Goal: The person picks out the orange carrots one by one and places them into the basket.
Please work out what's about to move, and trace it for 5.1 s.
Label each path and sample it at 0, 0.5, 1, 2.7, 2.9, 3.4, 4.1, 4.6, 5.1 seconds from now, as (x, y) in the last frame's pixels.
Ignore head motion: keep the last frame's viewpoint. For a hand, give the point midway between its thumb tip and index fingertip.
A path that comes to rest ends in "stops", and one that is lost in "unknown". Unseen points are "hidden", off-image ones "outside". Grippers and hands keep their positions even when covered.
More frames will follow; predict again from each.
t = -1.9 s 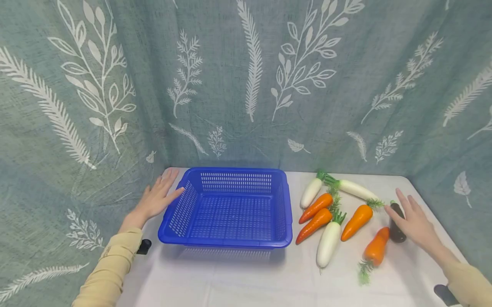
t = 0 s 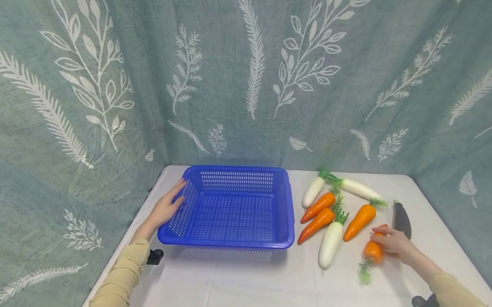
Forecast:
orange carrot with reddish tip: (376, 246) (376, 246) (376, 244) (369, 215) (364, 214) (352, 207) (332, 201) (316, 197) (298, 195)
right hand: (358, 232) (359, 232) (359, 230) (355, 203) (351, 201) (339, 195) (322, 188) (306, 187) (289, 185)

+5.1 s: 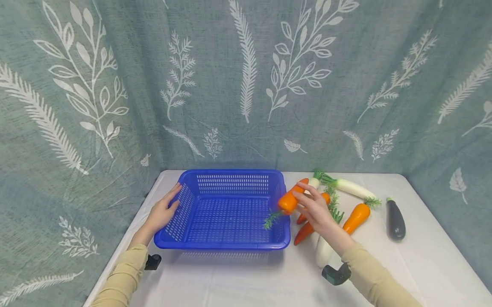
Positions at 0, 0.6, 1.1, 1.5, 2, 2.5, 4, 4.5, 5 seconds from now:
orange carrot with reddish tip: (292, 197) (272, 193) (256, 196) (249, 200) (237, 203) (230, 210) (228, 212) (217, 214) (214, 212)
right hand: (284, 187) (266, 183) (249, 186) (241, 192) (228, 195) (220, 201) (216, 212) (208, 218) (206, 218)

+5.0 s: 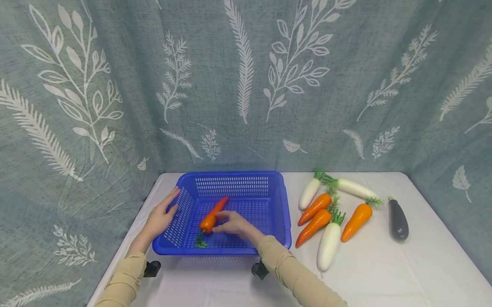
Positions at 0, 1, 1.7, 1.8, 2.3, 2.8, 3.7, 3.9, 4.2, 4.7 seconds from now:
right hand: (205, 221) (209, 213) (212, 207) (213, 207) (227, 203) (238, 205) (279, 188) (293, 190) (312, 191) (336, 194)

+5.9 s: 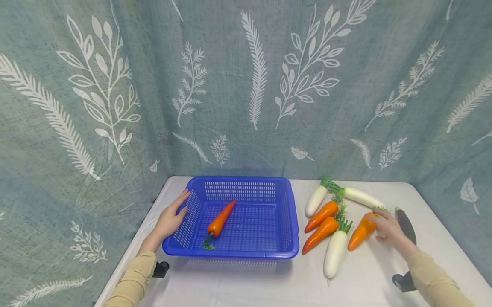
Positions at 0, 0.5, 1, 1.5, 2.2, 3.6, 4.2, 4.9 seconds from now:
light orange carrot: (364, 229) (364, 229) (362, 229) (362, 228) (363, 228) (365, 224) (362, 221) (358, 212)
right hand: (359, 210) (356, 213) (355, 213) (356, 213) (356, 212) (362, 209) (358, 206) (356, 198)

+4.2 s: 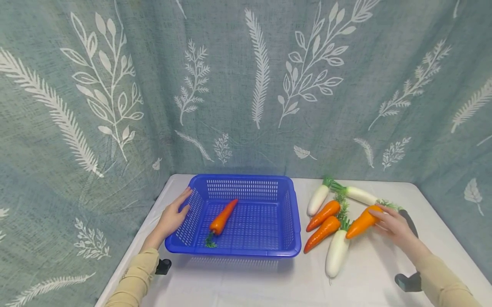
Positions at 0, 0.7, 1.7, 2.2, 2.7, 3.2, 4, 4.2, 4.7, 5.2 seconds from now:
light orange carrot: (364, 221) (362, 212) (346, 213) (335, 212) (323, 210) (314, 210) (296, 207) (290, 207) (273, 208) (261, 211)
right hand: (361, 206) (359, 197) (341, 196) (332, 195) (321, 193) (311, 191) (294, 188) (288, 188) (273, 189) (261, 193)

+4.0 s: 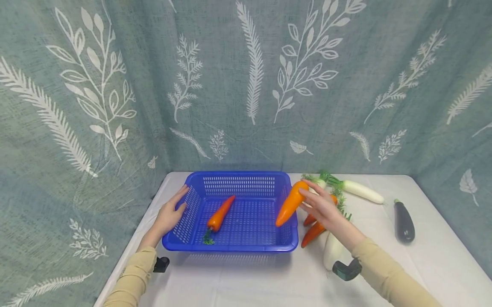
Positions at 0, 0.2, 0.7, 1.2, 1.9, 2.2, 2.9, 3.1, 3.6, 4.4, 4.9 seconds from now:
light orange carrot: (292, 202) (286, 202) (269, 204) (258, 207) (246, 214) (239, 214) (232, 217) (233, 219) (234, 221) (233, 222) (230, 224)
right hand: (290, 184) (285, 184) (269, 185) (257, 189) (245, 196) (239, 197) (230, 199) (229, 201) (226, 204) (227, 206) (227, 211)

